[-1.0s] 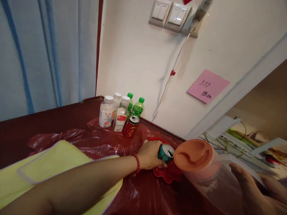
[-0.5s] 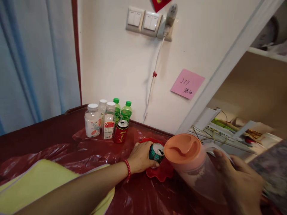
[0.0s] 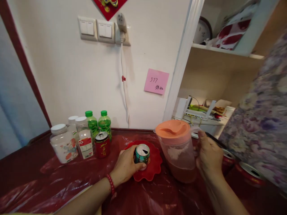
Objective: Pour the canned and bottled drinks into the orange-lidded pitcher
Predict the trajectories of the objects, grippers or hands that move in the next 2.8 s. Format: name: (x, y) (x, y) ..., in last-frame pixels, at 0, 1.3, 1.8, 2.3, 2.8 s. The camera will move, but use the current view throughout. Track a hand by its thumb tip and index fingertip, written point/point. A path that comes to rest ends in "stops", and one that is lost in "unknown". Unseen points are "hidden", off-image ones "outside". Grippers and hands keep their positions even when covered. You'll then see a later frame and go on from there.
clear pitcher with orange lid: (177, 150) (176, 141) stops
left hand: (143, 165)/(141, 149) (143, 161)/(139, 140) (121, 121)/(120, 119) (99, 112)/(102, 112) (98, 109)/(99, 108)

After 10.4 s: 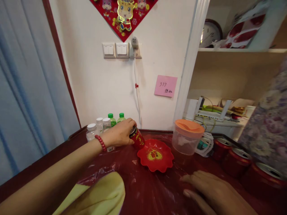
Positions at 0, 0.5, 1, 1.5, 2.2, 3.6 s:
red can with black rim and gold lettering: (137, 139) (155, 148) (154, 146) (155, 146) (153, 146) (152, 144)
left hand: (133, 141)/(137, 130) (161, 151)/(155, 137) (149, 151)/(150, 129) (153, 154)/(152, 133) (154, 150)/(152, 138) (156, 151)/(151, 138)
right hand: (190, 192)/(183, 184) (209, 198)/(201, 189) (230, 157)/(220, 152) (208, 134)/(209, 132) (209, 134)/(206, 145) unknown

